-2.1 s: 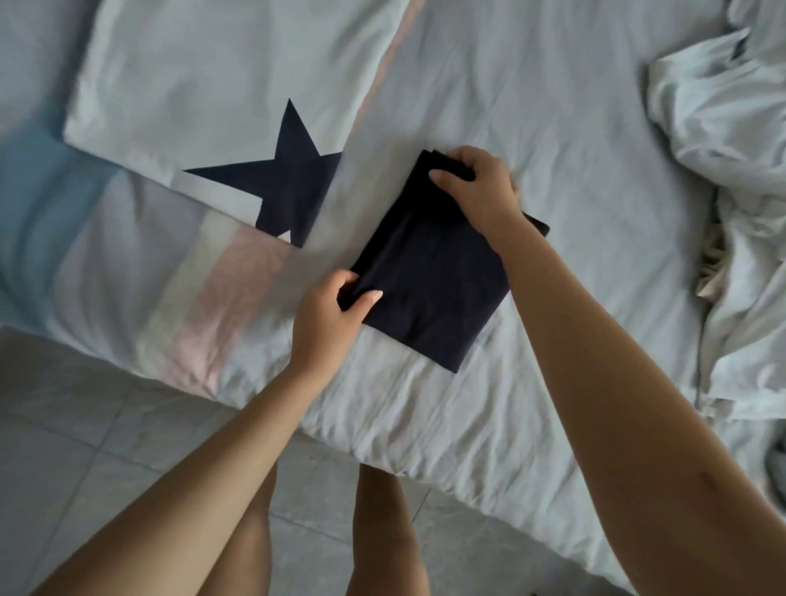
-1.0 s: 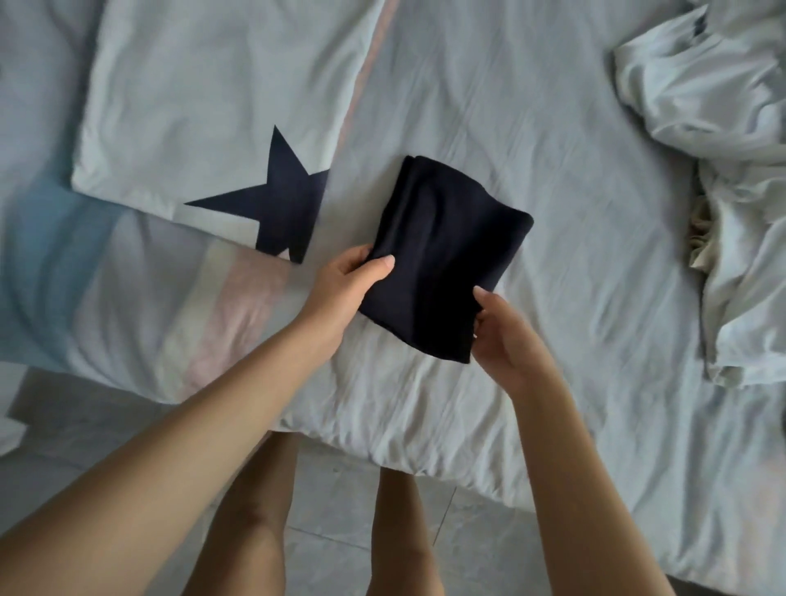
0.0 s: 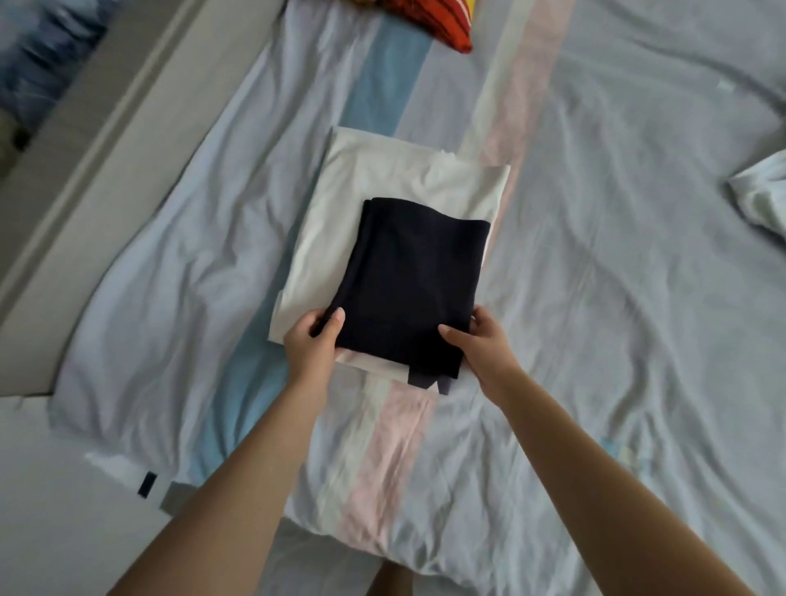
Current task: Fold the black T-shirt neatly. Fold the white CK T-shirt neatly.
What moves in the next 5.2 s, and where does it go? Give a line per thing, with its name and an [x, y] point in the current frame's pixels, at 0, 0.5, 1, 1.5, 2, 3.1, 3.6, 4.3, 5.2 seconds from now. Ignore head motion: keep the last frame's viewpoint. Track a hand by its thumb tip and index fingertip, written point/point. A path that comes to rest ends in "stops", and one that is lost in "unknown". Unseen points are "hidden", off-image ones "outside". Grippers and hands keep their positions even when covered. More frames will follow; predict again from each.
white CK T-shirt: [764, 193] [764, 193] [764, 193] [764, 193] [764, 193] [764, 193] [764, 193] outside hidden
left hand: [336, 309]/[340, 315] [331, 297]/[325, 309] [333, 326]/[324, 323] [364, 245]/[356, 242] [353, 217]/[347, 213] [568, 412]/[561, 336] outside/[766, 327] outside unknown
right hand: [440, 332]/[448, 315] [432, 343]/[442, 326] [430, 346]/[441, 336] [467, 247]/[477, 238] [467, 230]/[474, 228] [661, 467]/[641, 424] outside outside unknown

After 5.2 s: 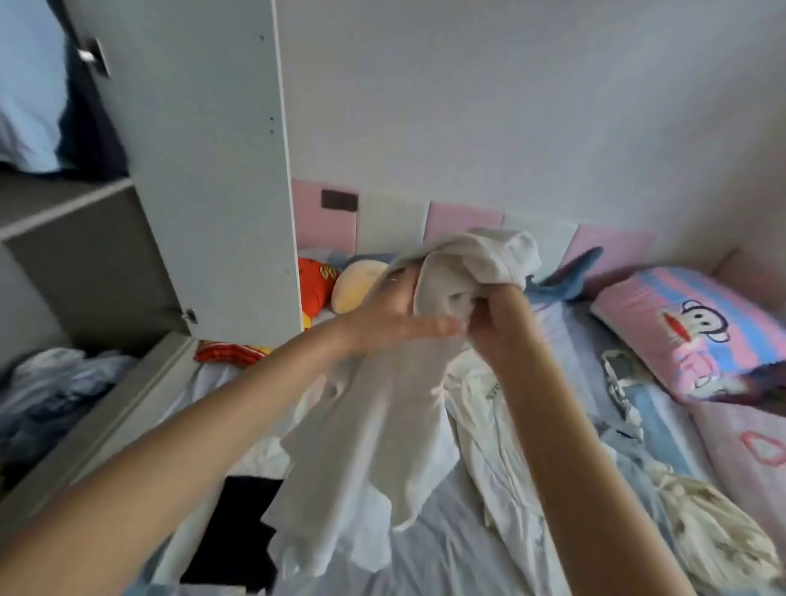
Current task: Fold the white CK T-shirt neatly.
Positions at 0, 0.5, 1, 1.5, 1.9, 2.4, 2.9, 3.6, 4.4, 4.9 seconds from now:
white CK T-shirt: [387, 399] [381, 258] [386, 321] [380, 384] [441, 392] [383, 392] [426, 358] [460, 420] [397, 465] [407, 464]
left hand: [466, 327]/[438, 256] [363, 165]/[381, 168] [353, 137]/[355, 128] [464, 297]/[455, 207] [374, 258]/[374, 280] [467, 291]/[464, 200] [397, 223]/[438, 217] [396, 356]/[420, 331] [342, 346]/[312, 342] [328, 297]/[322, 300]
right hand: [471, 259]/[460, 252] [423, 152]/[431, 161] [457, 201]/[477, 240] [486, 83]/[426, 105] [571, 115]/[538, 89] [469, 214]/[449, 214] [462, 213]/[455, 171] [547, 135]/[588, 159] [567, 358]/[546, 357] [538, 356]/[550, 352]

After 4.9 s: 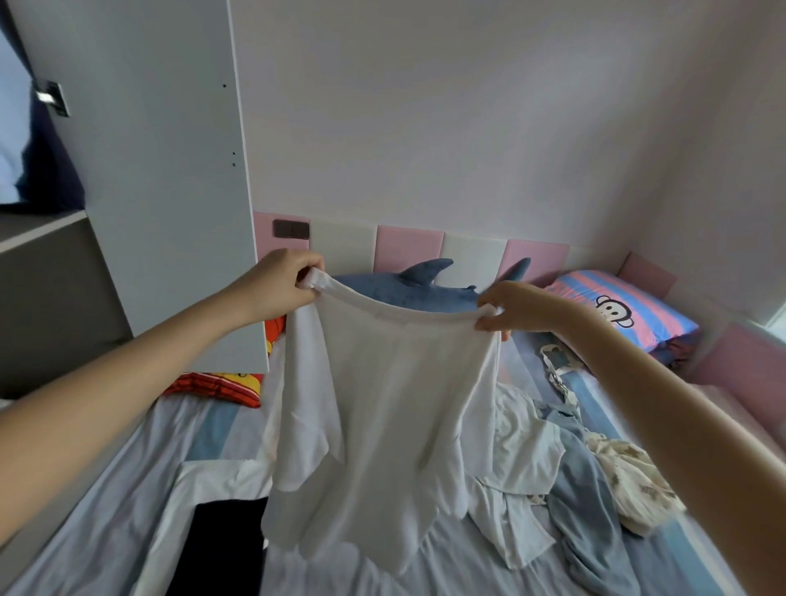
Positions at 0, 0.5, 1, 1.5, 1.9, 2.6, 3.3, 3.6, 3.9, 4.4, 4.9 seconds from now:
white CK T-shirt: [387, 418] [391, 362] [401, 384] [407, 401] [413, 380] [407, 492] [397, 282] [389, 350] [349, 456] [341, 520] [342, 533]
left hand: [312, 288]/[309, 288] [311, 261]/[305, 255] [329, 289]/[303, 280] [298, 282]/[292, 279] [299, 258]/[292, 261] [308, 390]/[310, 382] [272, 179]/[280, 178] [258, 324]/[267, 325] [222, 514]/[230, 517] outside outside
right hand: [478, 324]/[487, 321] [534, 258]/[525, 244] [545, 235]/[546, 239] [512, 293]/[526, 301] [556, 262]/[557, 293] [528, 452]/[532, 436] [544, 225]/[540, 214] [501, 359]/[500, 356] [466, 523]/[461, 523] outside outside

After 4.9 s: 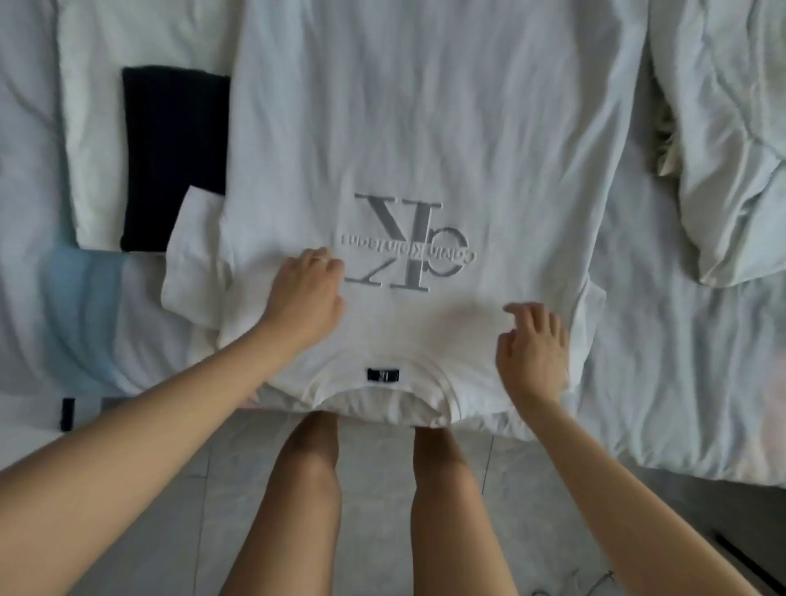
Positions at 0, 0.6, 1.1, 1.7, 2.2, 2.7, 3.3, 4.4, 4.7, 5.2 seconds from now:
white CK T-shirt: [424, 172] [433, 142] [424, 142] [430, 117] [425, 127] [425, 127] [441, 107] [412, 62] [422, 99] [423, 127]
left hand: [336, 290]/[342, 270] outside outside outside outside outside outside outside outside outside
right hand: [505, 329]/[504, 305] outside outside outside [541, 15]/outside outside outside outside outside [429, 16]/outside

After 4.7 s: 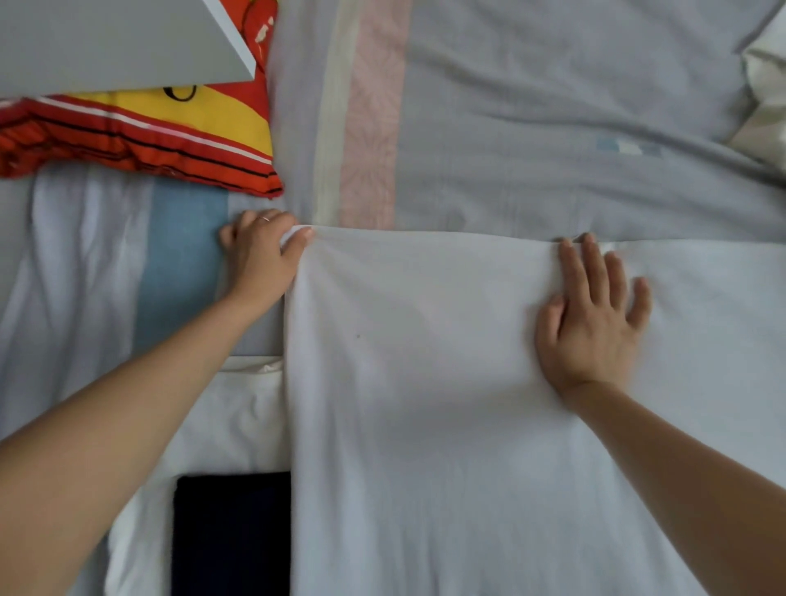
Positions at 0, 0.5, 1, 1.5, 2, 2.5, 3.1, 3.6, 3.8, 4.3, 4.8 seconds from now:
white CK T-shirt: [540, 479] [549, 519] [549, 519] [526, 527] [567, 589] outside outside outside outside outside outside
left hand: [305, 228]/[292, 241] [445, 342]/[437, 281] [499, 429]/[493, 365] outside outside outside outside outside outside outside outside
right hand: [557, 302]/[569, 243] [535, 378]/[539, 315] [591, 444]/[581, 380] outside outside outside outside outside outside outside outside

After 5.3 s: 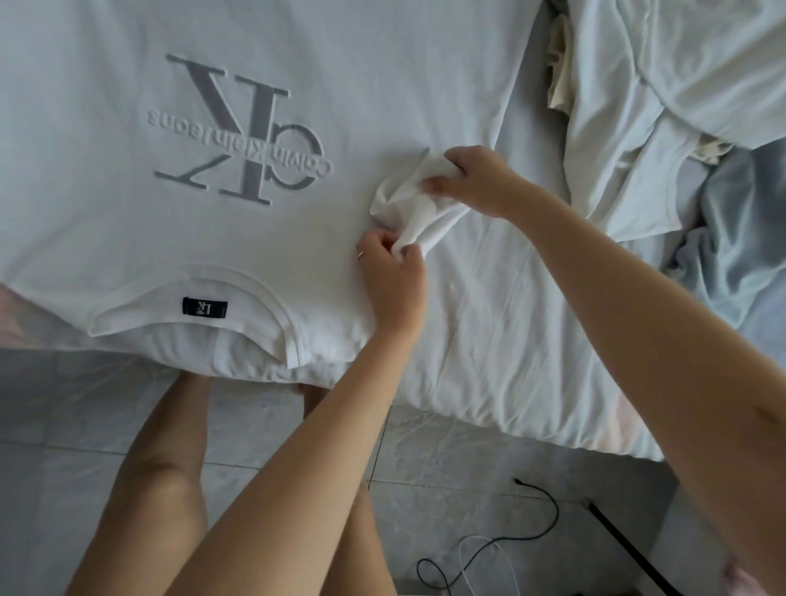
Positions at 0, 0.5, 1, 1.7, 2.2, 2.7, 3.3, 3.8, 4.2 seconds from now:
white CK T-shirt: [252, 104] [250, 98] [249, 86] [241, 76] [244, 81] [245, 83] [251, 89] [265, 54] [287, 88]
left hand: [401, 255]/[393, 248] [409, 292]/[387, 271] [346, 247]/[335, 234] [376, 272]/[364, 278] [382, 284]/[373, 285] [314, 218]/[303, 219] [374, 271]/[351, 197] [443, 272]/[424, 261] [422, 277]/[419, 240]
right hand: [425, 184]/[446, 187] [450, 210]/[449, 181] [439, 166]/[438, 151] [442, 190]/[449, 176] [436, 185]/[451, 173] [419, 138]/[416, 132] [402, 185]/[394, 138] [479, 206]/[481, 196] [537, 297]/[523, 297]

